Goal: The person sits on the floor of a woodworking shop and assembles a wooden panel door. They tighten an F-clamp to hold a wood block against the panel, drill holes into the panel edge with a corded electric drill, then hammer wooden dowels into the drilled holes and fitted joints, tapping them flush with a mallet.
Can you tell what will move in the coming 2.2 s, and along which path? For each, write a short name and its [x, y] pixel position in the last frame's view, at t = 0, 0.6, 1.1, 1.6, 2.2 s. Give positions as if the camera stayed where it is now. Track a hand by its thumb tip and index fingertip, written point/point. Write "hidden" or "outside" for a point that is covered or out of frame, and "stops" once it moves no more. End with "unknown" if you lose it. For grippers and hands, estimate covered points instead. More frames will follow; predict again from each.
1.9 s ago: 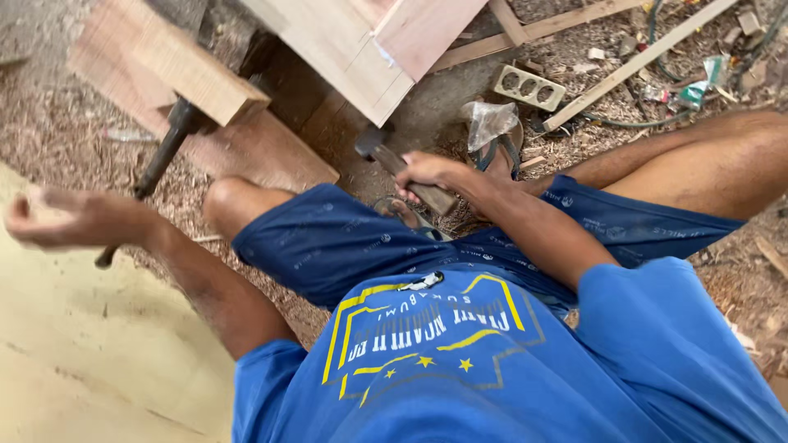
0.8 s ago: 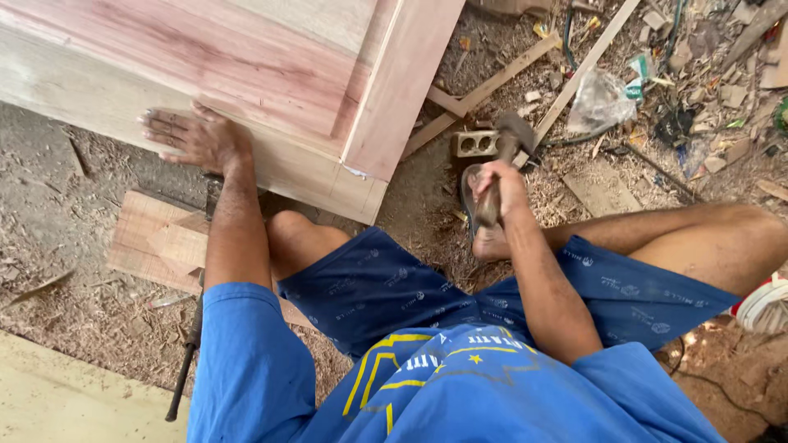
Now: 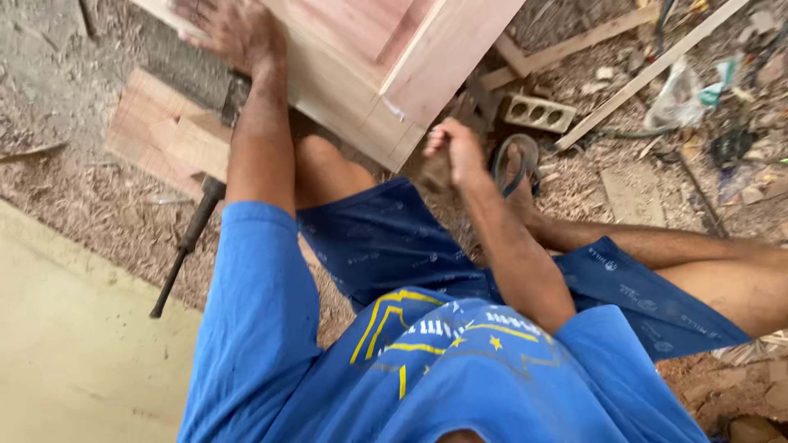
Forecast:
wooden-handled hammer: [458, 135] [535, 59] outside outside outside
right hand: [445, 117]/[449, 133] [516, 40]/[523, 54] outside outside outside

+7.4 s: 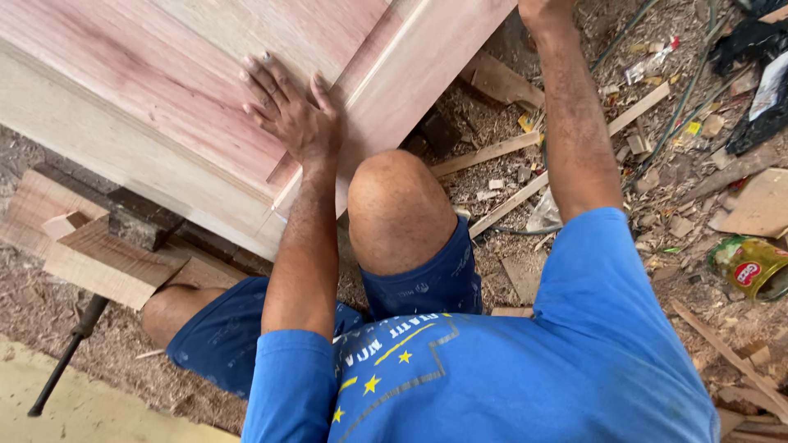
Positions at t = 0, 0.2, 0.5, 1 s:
small flat wooden stick: hidden [474, 20] [598, 72] [419, 169]

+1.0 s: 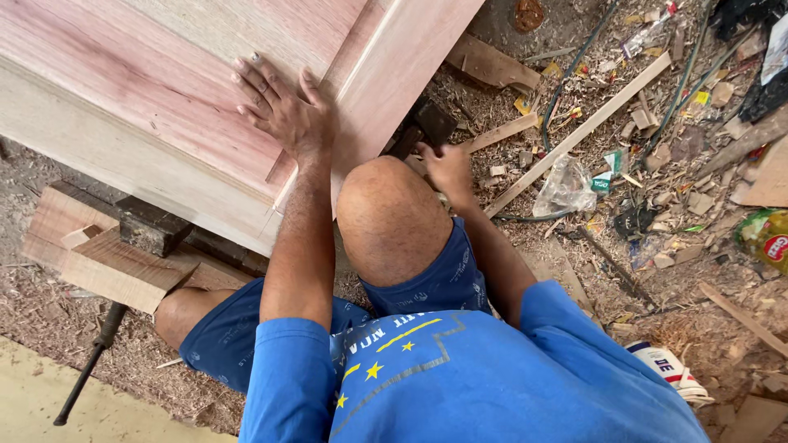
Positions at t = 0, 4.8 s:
left hand: [301, 71]/[251, 55] [327, 157]/[272, 90]
right hand: [413, 140]/[435, 164] [419, 152]/[426, 126]

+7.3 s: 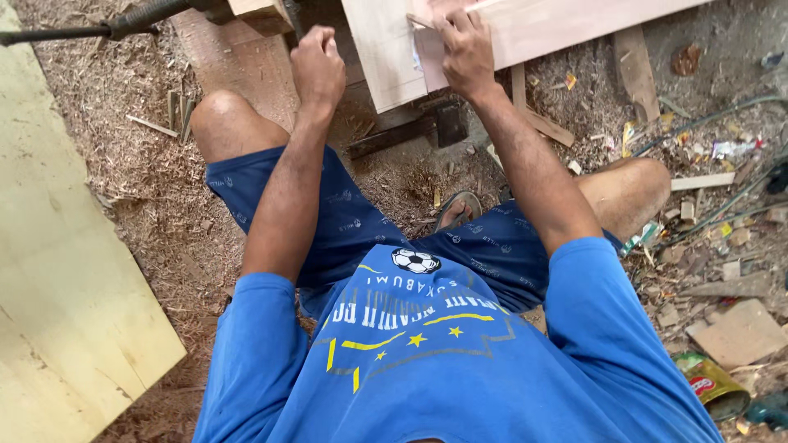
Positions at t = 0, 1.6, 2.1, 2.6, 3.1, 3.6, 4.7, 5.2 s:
small flat wooden stick: [421, 21] [426, 44] [436, 48] [446, 107] [448, 53] [433, 17] [672, 118] hidden
left hand: [343, 22]/[332, 6] [382, 60]/[373, 36] [382, 60]/[369, 37] [383, 61]/[371, 35] [385, 60]/[374, 36] [386, 61]/[370, 37] [378, 57]/[361, 42] outside
right hand: [444, 13]/outside [420, 37]/[412, 32] [436, 56]/[437, 53] [445, 88]/[451, 90] [450, 42]/[453, 52] [445, 13]/[438, 16] [677, 113]/[683, 102] outside

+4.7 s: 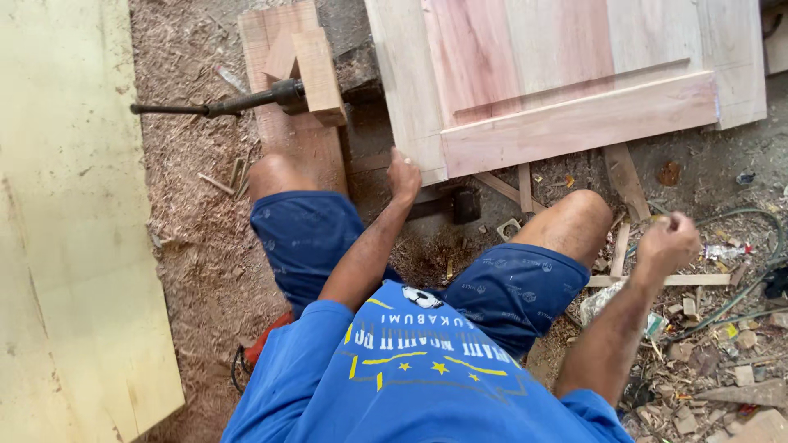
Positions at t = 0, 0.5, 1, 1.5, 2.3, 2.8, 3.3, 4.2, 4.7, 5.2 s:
metal screw clamp with crank handle: [246, 101] [246, 101] [253, 106] [262, 117] [257, 115] [278, 134] [261, 115] [254, 115] [245, 104] [246, 108]
left hand: [409, 151]/[397, 139] [218, 63]/[205, 53] [181, 120]/[175, 129] [196, 142]/[195, 147] [221, 175]/[216, 191] [252, 188]/[258, 203] [233, 138]/[232, 150] outside [117, 15]/[130, 36] [93, 37]/[120, 62]
right hand: [663, 216]/[666, 208] [332, 90]/[353, 50] [312, 83]/[316, 20] [309, 77]/[318, 27] [309, 77]/[318, 31] [325, 89]/[330, 49] [312, 77]/[327, 40] [306, 71]/[324, 56] [303, 64]/[321, 51] [299, 56]/[318, 44]

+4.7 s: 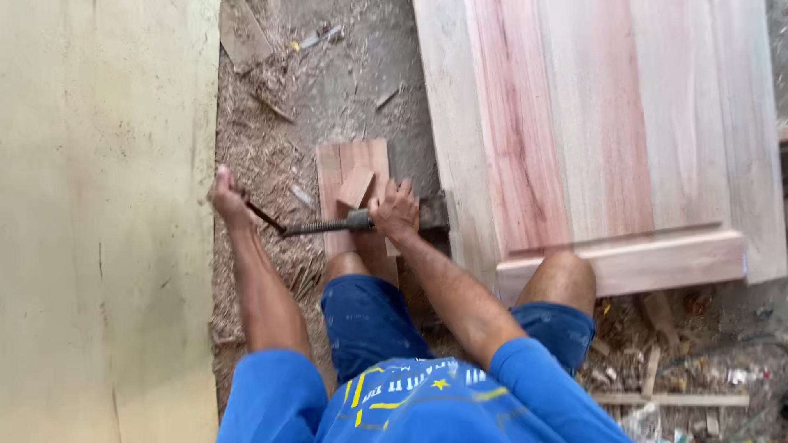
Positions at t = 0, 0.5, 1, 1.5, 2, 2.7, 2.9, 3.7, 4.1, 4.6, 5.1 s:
orange corded electric drill: [314, 441] [314, 441] [314, 441] [314, 441] [314, 441] [314, 441] [314, 441] [314, 441] [314, 413] [308, 442] outside
left hand: [223, 160]/[231, 178] [203, 182]/[220, 200] [213, 218]/[227, 231] [369, 247]/[365, 239] [456, 258]/[428, 264] [448, 254]/[427, 259] [453, 253]/[435, 256] [356, 376]/[347, 370] [320, 425]/[281, 437] [314, 436]/outside outside
right hand: [374, 197]/[390, 185] [372, 192]/[389, 182] [369, 187]/[389, 172] [458, 255]/[462, 239] [571, 389]/[567, 383] [604, 392]/[602, 386] [630, 367]/[628, 360] [489, 274]/[500, 237] [486, 265]/[504, 228] [411, 295]/[410, 274] outside

